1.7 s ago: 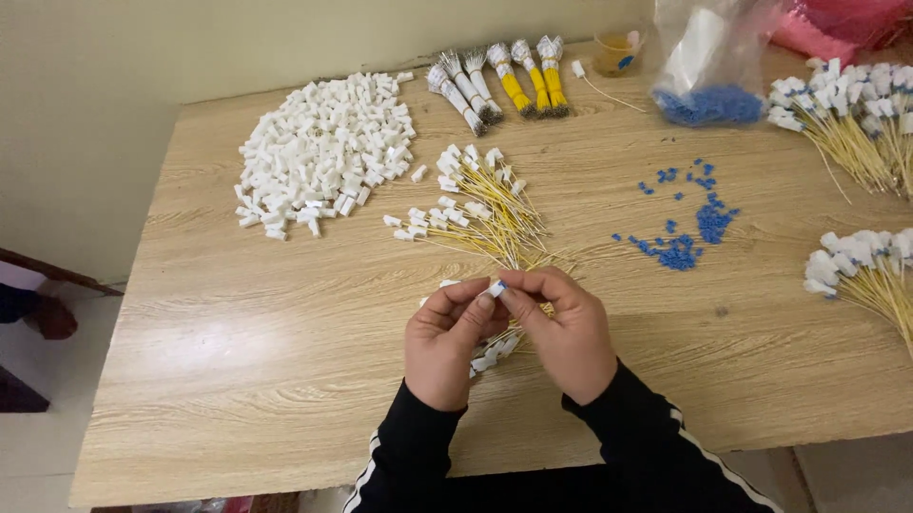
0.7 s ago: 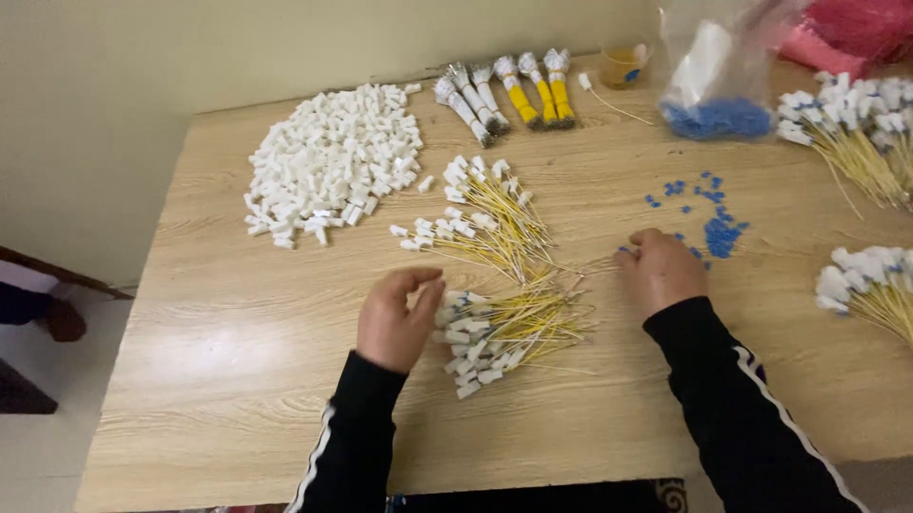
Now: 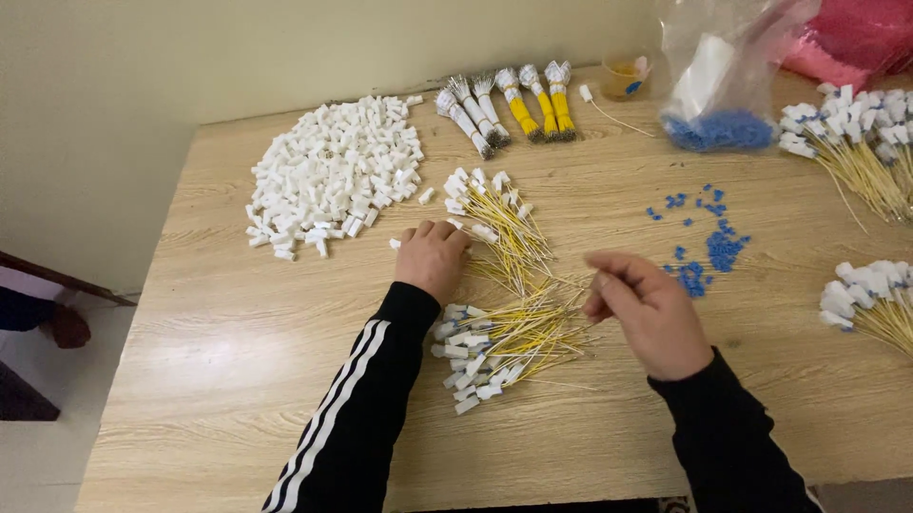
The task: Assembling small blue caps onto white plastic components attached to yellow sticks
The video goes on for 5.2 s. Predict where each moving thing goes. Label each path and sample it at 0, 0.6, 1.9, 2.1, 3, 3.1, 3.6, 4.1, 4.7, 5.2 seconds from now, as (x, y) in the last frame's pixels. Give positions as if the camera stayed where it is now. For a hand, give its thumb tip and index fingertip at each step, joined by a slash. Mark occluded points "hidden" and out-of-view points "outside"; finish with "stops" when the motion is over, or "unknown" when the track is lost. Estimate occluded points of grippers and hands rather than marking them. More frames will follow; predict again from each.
white connector with wires: hidden hidden (506, 336) (500, 329) (500, 331) (498, 331) (485, 322) hidden hidden hidden
small blue cap: hidden hidden (512, 323) (509, 320) (508, 322) (507, 323) (490, 319) hidden hidden hidden
white connector with wires: (407, 265) (407, 265) (407, 265) (407, 265) (407, 265) (407, 265) (407, 265) (407, 265) (404, 270) (425, 316)
left hand: (467, 255)/(466, 246) (443, 262)/(438, 249) (516, 355)/(506, 322) (503, 346)/(499, 315) (503, 347)/(500, 322) (501, 346)/(500, 320) (486, 334)/(485, 314) (393, 269)/(386, 247) (408, 275)/(404, 264) (440, 310)/(433, 296)
right hand: (601, 281)/(589, 263) (531, 315)/(528, 302) (522, 333)/(515, 318) (514, 336)/(506, 314) (512, 334)/(510, 317) (510, 336)/(508, 318) (510, 321)/(500, 312) (627, 261)/(636, 258) (636, 257)/(646, 259) (541, 318)/(544, 299)

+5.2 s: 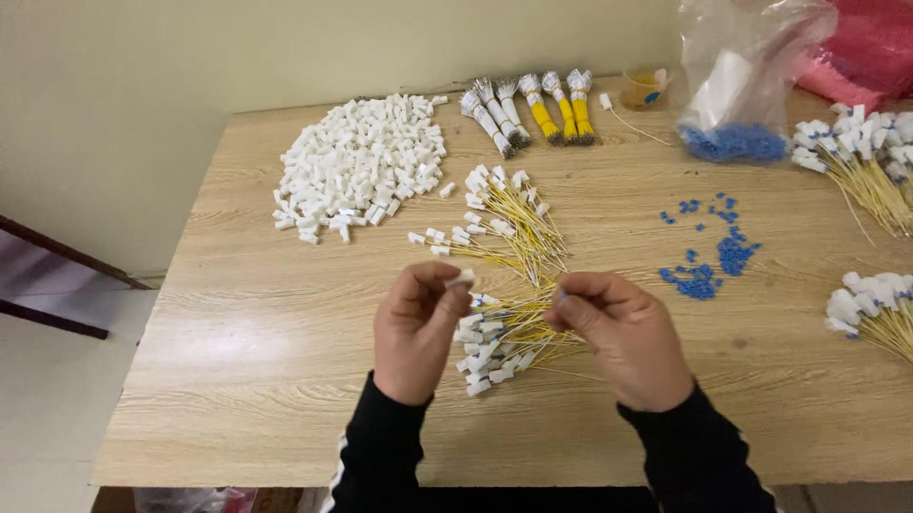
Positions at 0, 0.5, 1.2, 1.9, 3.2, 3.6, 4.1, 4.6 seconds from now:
white connector with wires: (461, 279) (527, 315) (518, 304) (511, 299) hidden hidden hidden hidden
small blue cap: (559, 295) (538, 303) (526, 298) (510, 301) hidden hidden hidden hidden
white connector with wires: (439, 251) (439, 251) (439, 251) (439, 251) (449, 269) (500, 298) (508, 302) (510, 299)
left hand: (466, 287)/(459, 274) (526, 333)/(521, 307) (510, 318)/(510, 298) (502, 308)/(506, 294) (456, 271)/(450, 265) (498, 308)/(501, 297) (508, 310)/(512, 300) (503, 306)/(510, 300)
right hand: (560, 302)/(562, 285) (544, 310)/(545, 299) (533, 309)/(527, 294) (564, 282)/(561, 264) (548, 285)/(545, 273) (512, 293)/(510, 286) (515, 298)/(508, 293) (524, 311)/(515, 291)

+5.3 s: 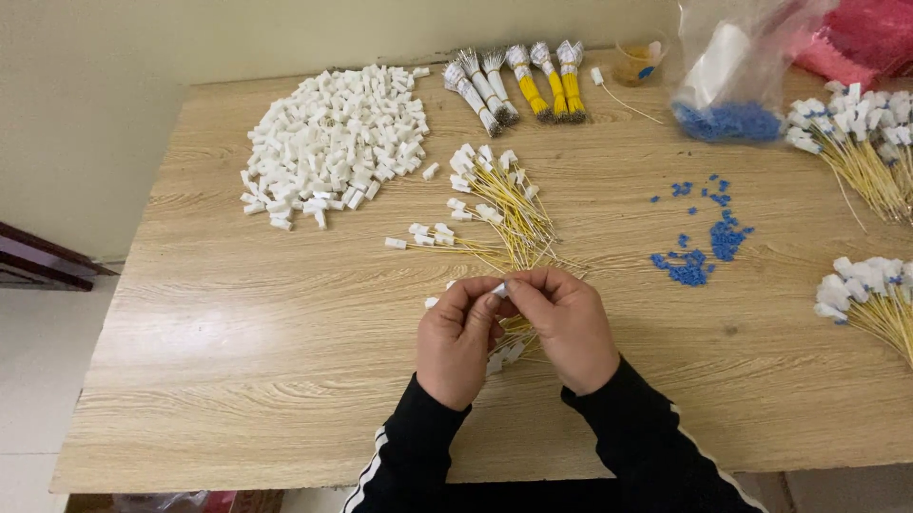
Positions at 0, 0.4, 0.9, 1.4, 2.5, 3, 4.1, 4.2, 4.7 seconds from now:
right hand: (500, 285)/(499, 282) (499, 311)/(490, 284) (503, 313)/(498, 281) (505, 290)/(501, 273) (517, 302)/(508, 278) (514, 296)/(509, 279) (516, 301)/(513, 288) stops

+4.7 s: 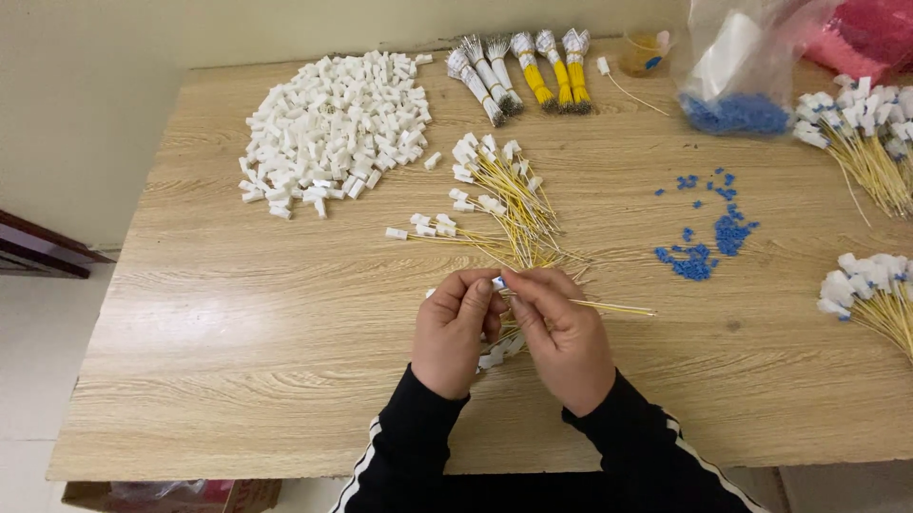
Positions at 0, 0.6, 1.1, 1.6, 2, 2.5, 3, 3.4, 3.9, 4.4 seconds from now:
white connector with wires: (498, 284) (504, 293) (503, 292) (501, 291) (499, 289) (495, 289) (501, 296) (506, 299) (507, 302) (496, 290)
small blue cap: (504, 281) (513, 290) (511, 290) (508, 290) (506, 289) (500, 287) (508, 295) (516, 298) (514, 302) (503, 289)
left hand: (483, 281)/(501, 275) (490, 285)/(509, 283) (490, 289)/(506, 282) (488, 288)/(505, 281) (485, 285)/(502, 280) (482, 286)/(498, 283) (486, 288)/(504, 285) (492, 294)/(510, 290) (494, 297)/(509, 291) (483, 291)/(498, 282)
right hand: (514, 299)/(500, 273) (509, 300)/(502, 284) (508, 298)/(506, 280) (511, 297)/(508, 282) (513, 302)/(505, 277) (516, 310)/(503, 278) (512, 302)/(503, 285) (519, 306)/(514, 290) (518, 307)/(517, 291) (505, 296)/(502, 280)

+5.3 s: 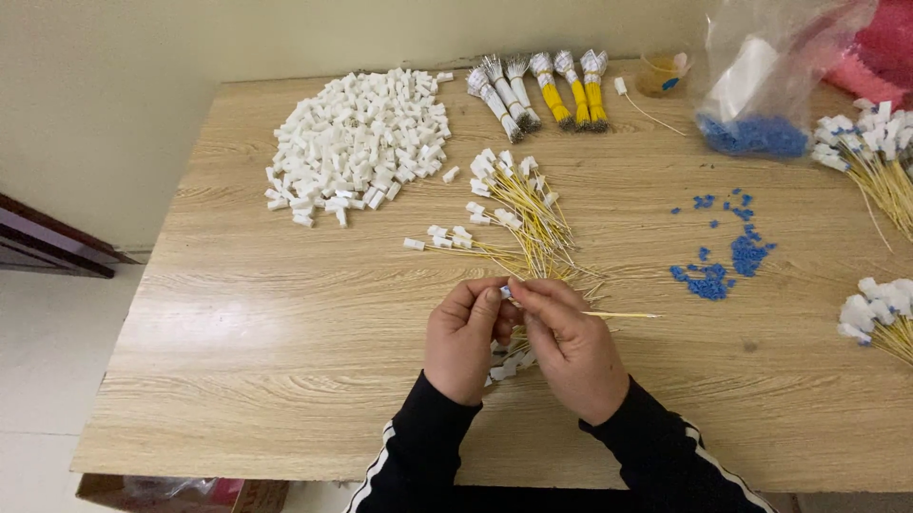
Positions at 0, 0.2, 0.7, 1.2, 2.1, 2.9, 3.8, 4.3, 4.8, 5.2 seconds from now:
white connector with wires: (505, 292) (507, 293) (492, 291) (487, 283) (477, 281) (480, 271) (506, 275) (492, 278) (492, 272) (489, 269)
small blue cap: (509, 292) (511, 293) (502, 287) (500, 278) hidden hidden (511, 266) (497, 273) stops
left hand: (494, 291)/(508, 283) (495, 291)/(508, 284) (476, 284)/(502, 280) (479, 288)/(489, 272) (465, 286)/(481, 271) (466, 278)/(473, 261) (503, 295)/(504, 273) (485, 290)/(488, 276) (484, 283)/(489, 269) (481, 276)/(492, 265)
right hand: (526, 315)/(506, 286) (526, 314)/(509, 285) (519, 311)/(516, 266) (507, 295)/(504, 262) (507, 250)/(503, 244) (608, 221)/(609, 217) (518, 274)/(514, 266) (507, 281)/(497, 265) (506, 283)/(495, 258) (508, 275)/(493, 261)

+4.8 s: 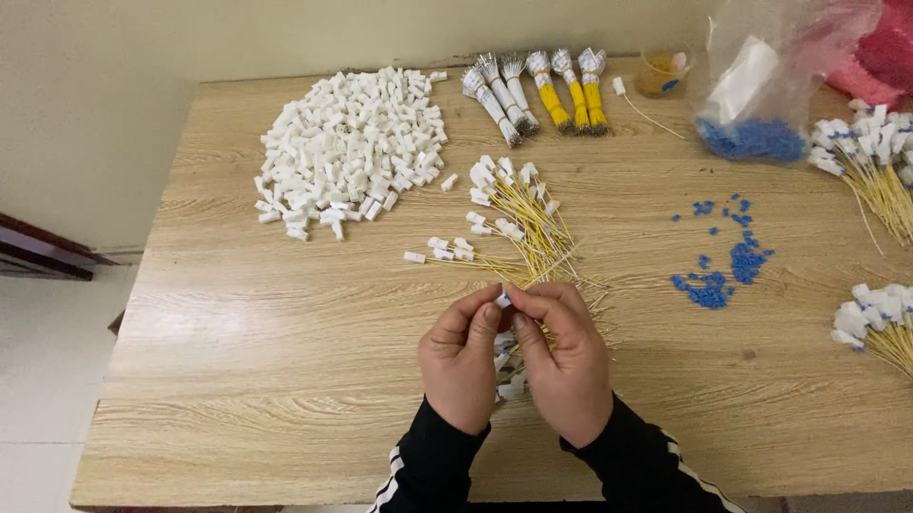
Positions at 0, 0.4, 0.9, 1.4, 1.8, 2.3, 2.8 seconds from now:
left hand: (492, 309)/(498, 293) (489, 302)/(500, 289) (499, 311)/(504, 298) (483, 310)/(495, 288) (494, 317)/(500, 299) (510, 329)/(511, 307) (505, 326)/(508, 304)
right hand: (519, 315)/(507, 290) (520, 306)/(504, 291) (526, 293)/(515, 288) (523, 311)/(519, 300) (522, 314)/(519, 297) (527, 316)/(525, 309) (534, 321)/(519, 304)

